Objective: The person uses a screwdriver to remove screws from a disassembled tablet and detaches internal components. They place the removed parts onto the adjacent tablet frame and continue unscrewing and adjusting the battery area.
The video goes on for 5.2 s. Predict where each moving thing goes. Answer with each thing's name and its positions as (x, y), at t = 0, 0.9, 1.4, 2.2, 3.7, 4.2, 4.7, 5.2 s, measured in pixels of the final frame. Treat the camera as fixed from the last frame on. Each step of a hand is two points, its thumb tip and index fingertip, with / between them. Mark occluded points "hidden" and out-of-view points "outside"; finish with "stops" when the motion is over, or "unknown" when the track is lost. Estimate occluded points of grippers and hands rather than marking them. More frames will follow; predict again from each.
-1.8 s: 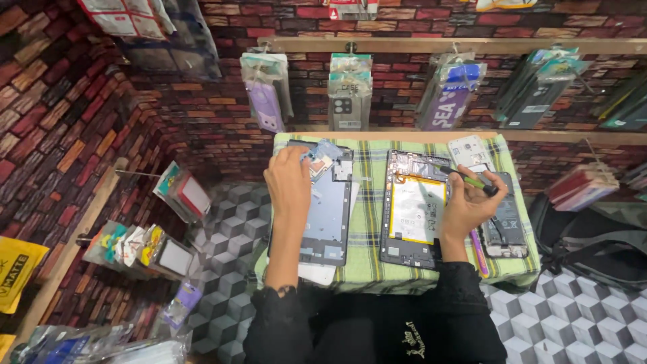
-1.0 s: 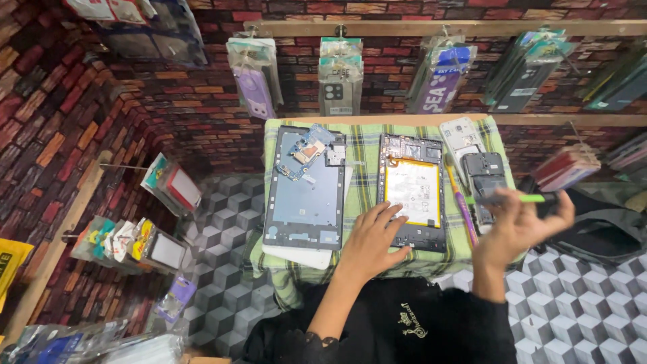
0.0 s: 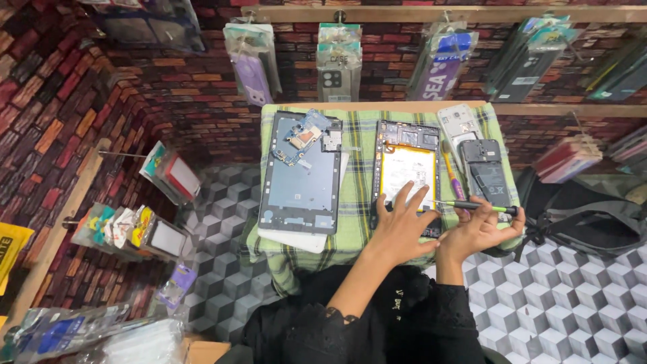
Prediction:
green and black screwdriver: (478, 206) (475, 209) (472, 206) (465, 202) (471, 206) stops
blue main circuit board with copper shield: (303, 138) (303, 138) (303, 138) (303, 138) (303, 138) (317, 157) (306, 138) (304, 141)
black plastic speaker cover: (408, 224) (411, 221) (407, 217) (293, 128) (303, 169) (298, 158) (290, 132) (287, 137)
left hand: (436, 247)/(435, 216) (405, 236)/(401, 221) (388, 243)/(402, 214) (303, 147)/(289, 128) (407, 223)/(408, 223) (314, 184)/(314, 161) (293, 161)/(302, 137) (341, 191)/(342, 170)
right hand: (490, 200)/(523, 205) (484, 202)/(518, 208) (483, 200)/(515, 206) (478, 199)/(491, 202) (484, 203)/(497, 206) stops

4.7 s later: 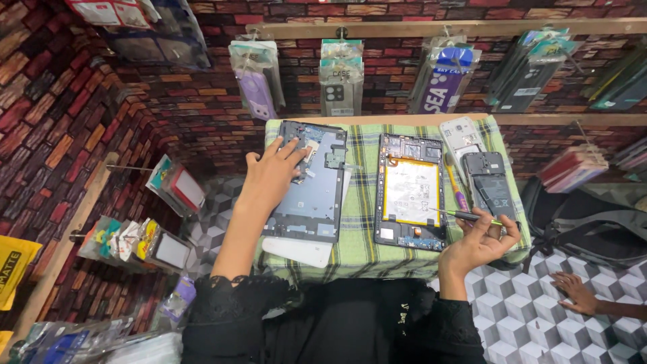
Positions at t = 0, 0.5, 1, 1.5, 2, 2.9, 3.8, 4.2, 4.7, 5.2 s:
green and black screwdriver: (473, 217) (473, 218) (478, 218) (475, 218) (471, 215) (451, 199) stops
yellow and purple toothbrush: (458, 193) (458, 193) (458, 193) (458, 193) (458, 193) (458, 193) (465, 203) (467, 206) (472, 193) (446, 192)
narrow blue circuit board: (422, 244) (422, 244) (422, 244) (423, 234) (300, 146) (305, 149) (305, 149) (305, 149) (305, 149) (310, 147)
left hand: (296, 173)/(306, 149) (344, 202)/(345, 181) (411, 249)/(411, 236) (397, 238)/(403, 235) (287, 151)/(287, 145) (404, 221)/(401, 204) (403, 217)/(402, 203) (404, 219)/(403, 204) (343, 199)/(341, 183) (304, 161)/(295, 147)
right hand: (488, 214)/(503, 218) (493, 217)/(506, 217) (489, 216)/(502, 217) (487, 218)/(500, 218) (471, 213)/(513, 216) (453, 213)/(451, 206) (461, 214)/(469, 197) (469, 217)/(477, 209) (474, 209)/(479, 197) (457, 215)/(456, 195)

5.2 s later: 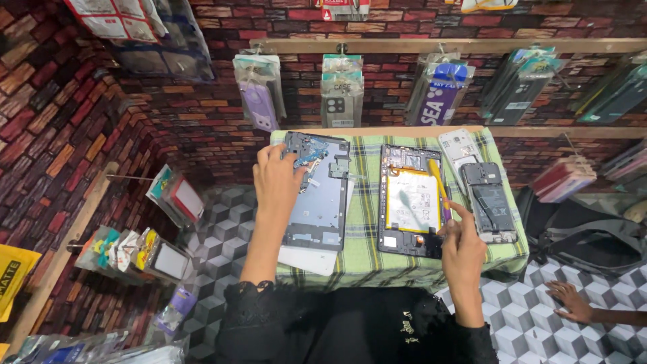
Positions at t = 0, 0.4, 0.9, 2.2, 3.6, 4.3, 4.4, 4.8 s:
yellow and purple toothbrush: (445, 201) (443, 202) (445, 202) (423, 211) (455, 194) stops
narrow blue circuit board: (310, 157) (309, 165) (311, 164) (381, 175) (417, 249) (420, 251) stops
left hand: (304, 171)/(295, 157) (313, 177)/(291, 148) (306, 172)/(294, 148) (361, 185)/(354, 171) (398, 245)/(397, 241) (406, 256)/(407, 239) (413, 265)/(410, 243) (411, 263)/(405, 237)
right hand: (455, 224)/(454, 204) (450, 220)/(448, 203) (451, 220)/(450, 205) (427, 238)/(431, 209) (457, 216)/(462, 190) stops

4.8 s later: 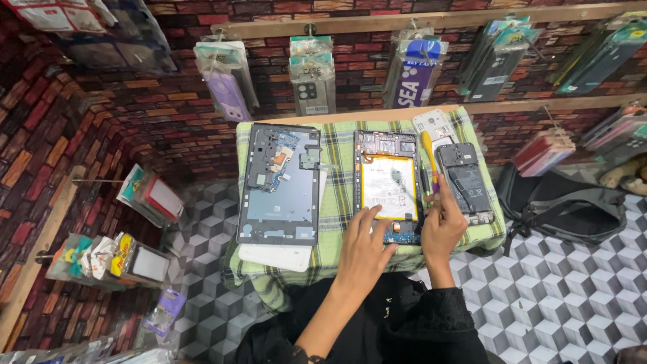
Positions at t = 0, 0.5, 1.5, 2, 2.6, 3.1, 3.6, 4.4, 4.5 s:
left hand: (395, 248)/(388, 223) (385, 244)/(388, 231) (410, 260)/(413, 237) (410, 261)/(412, 241) (407, 253)/(409, 241) (404, 253)/(416, 239) (405, 253)/(413, 238) (370, 241)/(383, 230) (366, 241)/(381, 230)
right hand: (438, 202)/(441, 173) (438, 196)/(459, 176) (444, 195)/(465, 185) stops

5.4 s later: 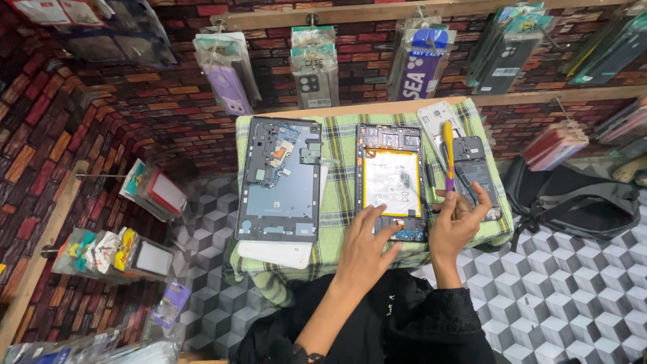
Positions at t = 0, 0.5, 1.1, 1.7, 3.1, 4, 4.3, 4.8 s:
left hand: (398, 245)/(397, 228) (423, 260)/(418, 239) (420, 256)/(417, 229) (381, 241)/(397, 225) (388, 244)/(392, 232) (383, 231)/(392, 220) (345, 206)/(351, 193) (271, 158)/(268, 153)
right hand: (450, 193)/(471, 183) (451, 193)/(473, 184) (450, 194)/(472, 185) (449, 192)/(468, 184) (444, 195)/(462, 187) (441, 193)/(458, 185) stops

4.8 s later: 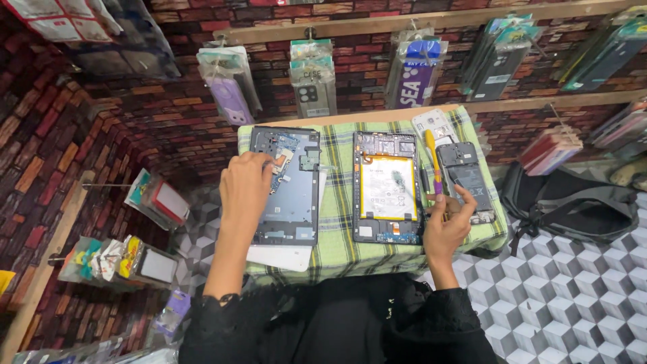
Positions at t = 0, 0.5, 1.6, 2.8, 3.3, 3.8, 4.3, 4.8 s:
green and black screwdriver: (425, 184) (425, 184) (425, 184) (425, 184) (425, 184) (425, 184) (472, 185) (433, 203)
black plastic speaker cover: (265, 152) (273, 152) (290, 147) (406, 232) stops
left hand: (272, 166)/(269, 161) (286, 161)/(262, 144) (299, 165)/(285, 143) (398, 244)/(404, 228) (402, 245)/(403, 223) (402, 244)/(405, 227) (402, 235)/(405, 225) (402, 237)/(400, 218)
right hand: (440, 196)/(456, 187) (441, 195)/(456, 186) (446, 195)/(461, 187) (449, 192)/(453, 185) (450, 197)/(451, 190) (445, 200)/(430, 189) (477, 182)/(483, 176) (454, 196)/(448, 190)

